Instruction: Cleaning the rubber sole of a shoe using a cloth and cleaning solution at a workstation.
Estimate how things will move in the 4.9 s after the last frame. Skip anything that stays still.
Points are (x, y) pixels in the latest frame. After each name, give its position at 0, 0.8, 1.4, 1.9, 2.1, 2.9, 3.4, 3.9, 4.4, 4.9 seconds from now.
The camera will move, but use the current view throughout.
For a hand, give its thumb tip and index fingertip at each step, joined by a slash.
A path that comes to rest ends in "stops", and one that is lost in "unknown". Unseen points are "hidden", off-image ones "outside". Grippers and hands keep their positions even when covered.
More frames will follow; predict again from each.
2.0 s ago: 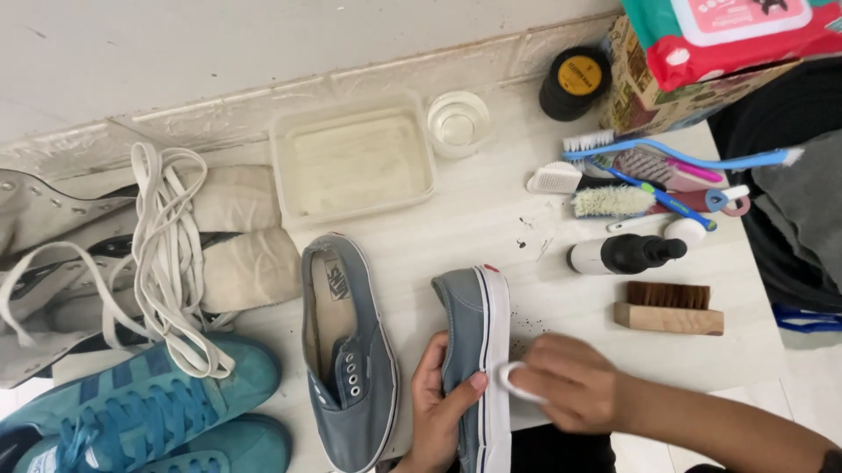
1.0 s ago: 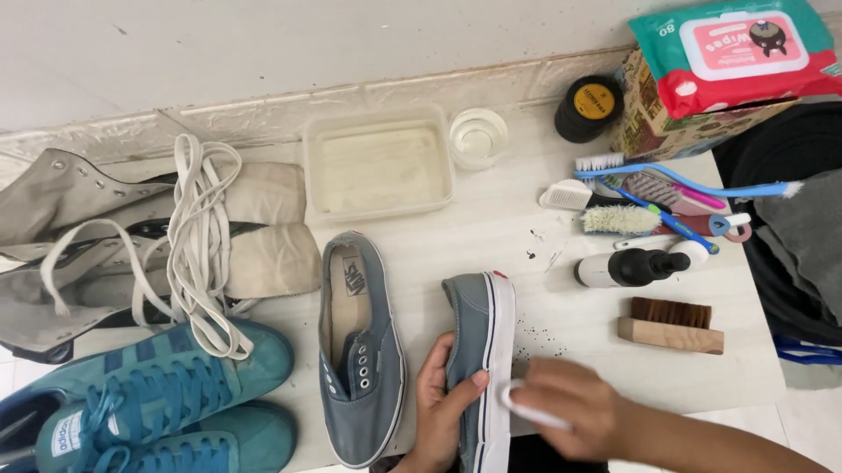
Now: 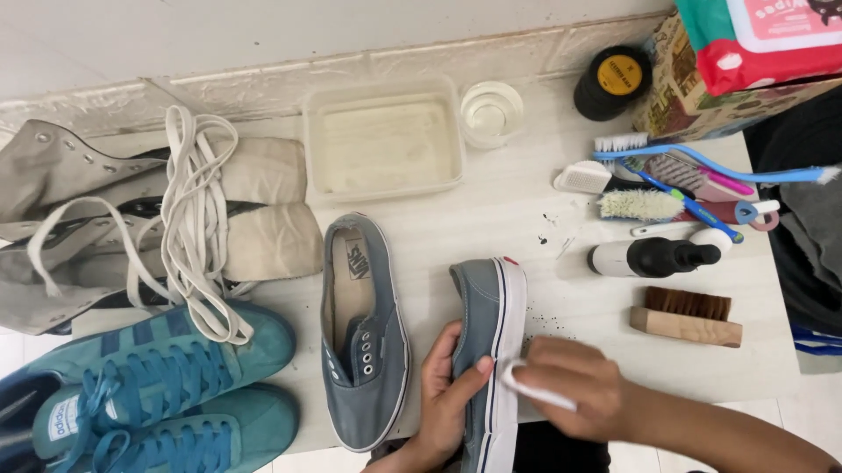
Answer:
small white cloth: (526, 385) (528, 396) (520, 392) (520, 418) (530, 366) (521, 376) (520, 427) (518, 398) (529, 360) (531, 402)
right hand: (516, 387)/(515, 374) (519, 388)/(519, 385) (537, 384)/(513, 383) (538, 421)/(515, 417) (536, 363)/(522, 356) (535, 371)/(515, 368) (526, 425)/(509, 428) (535, 384)/(508, 395) (529, 354)/(518, 346) (520, 399)/(514, 391)

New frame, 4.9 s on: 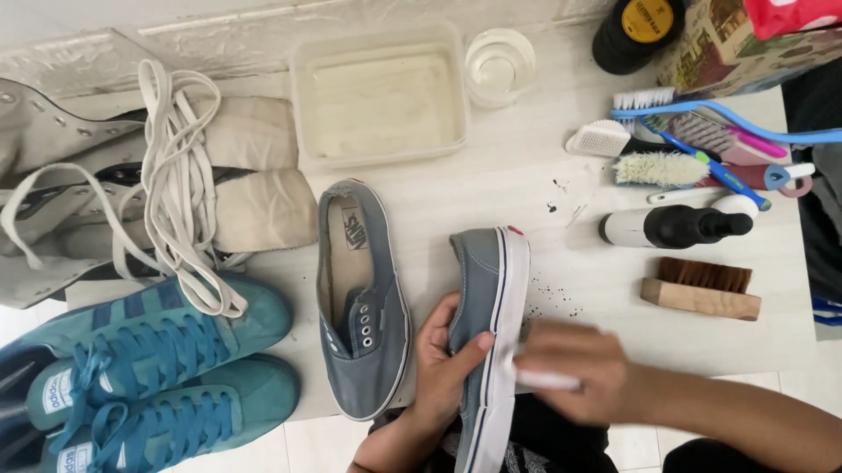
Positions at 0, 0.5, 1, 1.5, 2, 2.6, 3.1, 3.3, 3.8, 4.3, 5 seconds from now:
small white cloth: (534, 376) (534, 339) (522, 388) (535, 345) (526, 378) (528, 368) (528, 341) (526, 399) (523, 337) (508, 400) (546, 298)
left hand: (493, 334)/(482, 299) (491, 328)/(478, 291) (489, 328)/(481, 296) (492, 328)/(483, 295) (491, 328)/(483, 294) (488, 328)/(481, 294) stops
right hand: (522, 372)/(516, 365) (530, 332)/(518, 328) (525, 375)/(508, 383) (535, 337)/(525, 339) (533, 372)/(520, 372) (540, 361)/(517, 362) (530, 338)/(519, 331) (528, 401)/(513, 396) (518, 337)/(509, 326) (510, 397)/(496, 395) (538, 307)/(526, 288)

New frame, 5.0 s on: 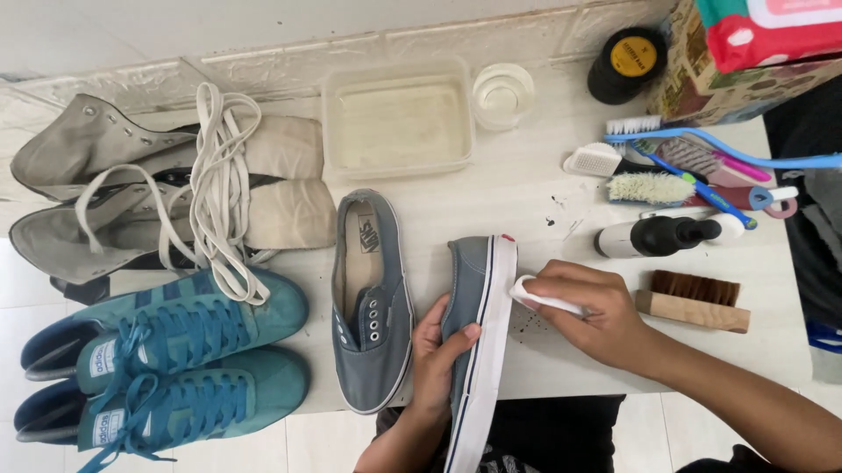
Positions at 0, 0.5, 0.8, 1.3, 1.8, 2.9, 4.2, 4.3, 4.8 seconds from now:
small white cloth: (537, 297) (557, 317) (534, 339) (521, 371) (522, 373) (534, 367) (523, 366) (518, 403) (528, 374)
left hand: (479, 324)/(475, 292) (486, 337)/(480, 309) (483, 335)/(479, 312) (478, 336)/(475, 310) (488, 339)/(484, 318) (493, 342)/(492, 319) stops
right hand: (530, 306)/(519, 287) (542, 330)/(531, 318) (520, 339)/(521, 331) (513, 370)/(512, 361) (531, 381)/(524, 368) (528, 365)/(526, 356) (542, 384)/(520, 366) (533, 409)/(514, 393) (525, 376)/(513, 364)

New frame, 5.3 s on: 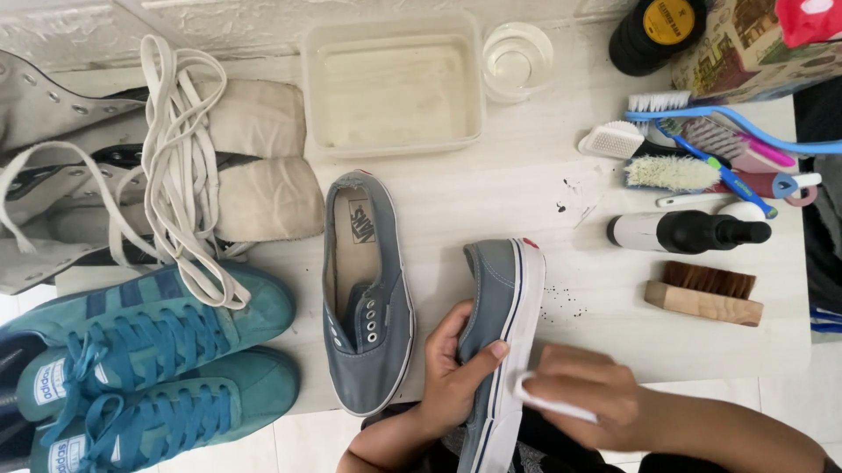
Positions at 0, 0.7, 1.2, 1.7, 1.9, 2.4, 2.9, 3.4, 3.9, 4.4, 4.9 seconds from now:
grey-blue Vans sneaker: (499, 359) (489, 361) (487, 360) (488, 363) (488, 365) (492, 370) (491, 373) (494, 378) (493, 375) (479, 370) (497, 377)
small white cloth: (542, 398) (539, 398) (538, 404) (534, 380) (537, 417) (539, 366) (544, 418) (543, 373) (547, 427) (588, 321) (597, 333)
left hand: (504, 340)/(499, 316) (490, 347)/(477, 332) (488, 347)/(473, 334) (489, 348)/(473, 333) (487, 348)/(473, 333) (492, 349)/(477, 328) (492, 347)/(478, 327) (497, 349)/(482, 326) (493, 347)/(480, 331) (472, 341)/(462, 308) (519, 361)/(478, 300)
right hand: (528, 402)/(524, 390) (520, 395)/(521, 378) (524, 399)/(520, 387) (522, 377)/(517, 361) (529, 411)/(524, 409) (527, 363)/(523, 355) (540, 413)/(527, 413) (532, 361)/(525, 356) (545, 429)/(529, 423) (574, 325)/(562, 317) (596, 329)/(565, 319)

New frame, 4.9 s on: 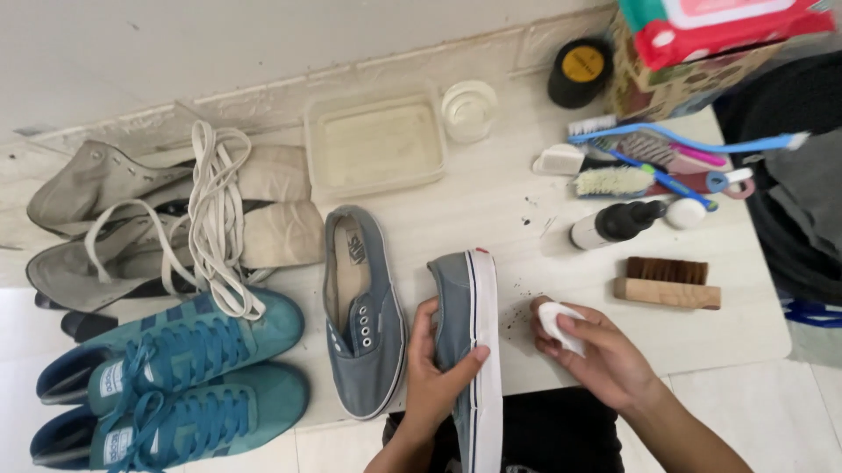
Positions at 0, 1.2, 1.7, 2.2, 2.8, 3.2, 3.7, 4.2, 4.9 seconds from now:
grey-blue Vans sneaker: (471, 364) (491, 376) (485, 377) stops
small white cloth: (560, 325) (540, 300) (535, 300) (535, 305) (532, 302) (531, 301) (531, 303) (517, 288) (516, 290)
black spray bottle with white label: (613, 226) (619, 227) (585, 306) (580, 311) (574, 323) (574, 324) (574, 324) (625, 228) (623, 216)
left hand: (486, 347)/(452, 301) (525, 371)/(538, 336) (518, 370)/(533, 340) (516, 369)/(535, 344) (517, 363)/(534, 339) (513, 363)/(532, 341) (513, 362)/(533, 342) (516, 366)/(527, 323) (513, 367)/(528, 327)
right hand: (558, 320)/(534, 316) (609, 248)/(674, 198) (571, 328)/(570, 280) (563, 323)/(560, 286) (557, 328)/(560, 302) (563, 319)/(562, 306) (564, 316)/(562, 306) (625, 244)/(673, 219) (527, 325)/(526, 287)

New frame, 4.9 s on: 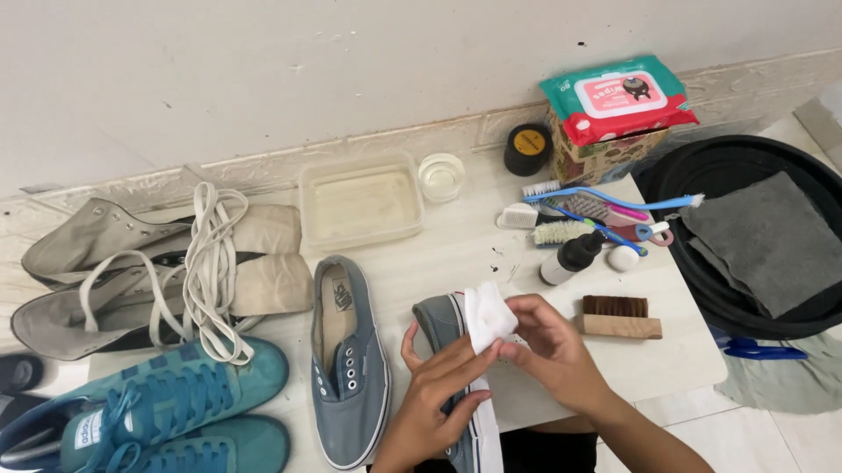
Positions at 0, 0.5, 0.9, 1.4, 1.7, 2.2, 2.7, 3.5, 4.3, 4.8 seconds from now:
grey-blue Vans sneaker: (463, 394) (459, 394) (460, 390) (456, 391) (457, 394) (458, 381) (458, 375) stops
small white cloth: (488, 317) (491, 346) (504, 358) (511, 352) (506, 352) (493, 377) (502, 354) (495, 381) (502, 375) (496, 381)
left hand: (490, 387)/(500, 347) (490, 390)/(486, 333) (490, 391)/(489, 347) (467, 376)/(458, 335) (462, 361)/(468, 345) (464, 359)/(470, 346) stops
right hand: (499, 348)/(497, 315) (503, 341)/(497, 339) (508, 337)/(509, 342) (502, 346)/(500, 341) (512, 353)/(503, 348) (511, 392)/(495, 377) (523, 367)/(502, 353) (515, 396)/(496, 380) (527, 394)/(502, 377) (516, 404)/(495, 386)

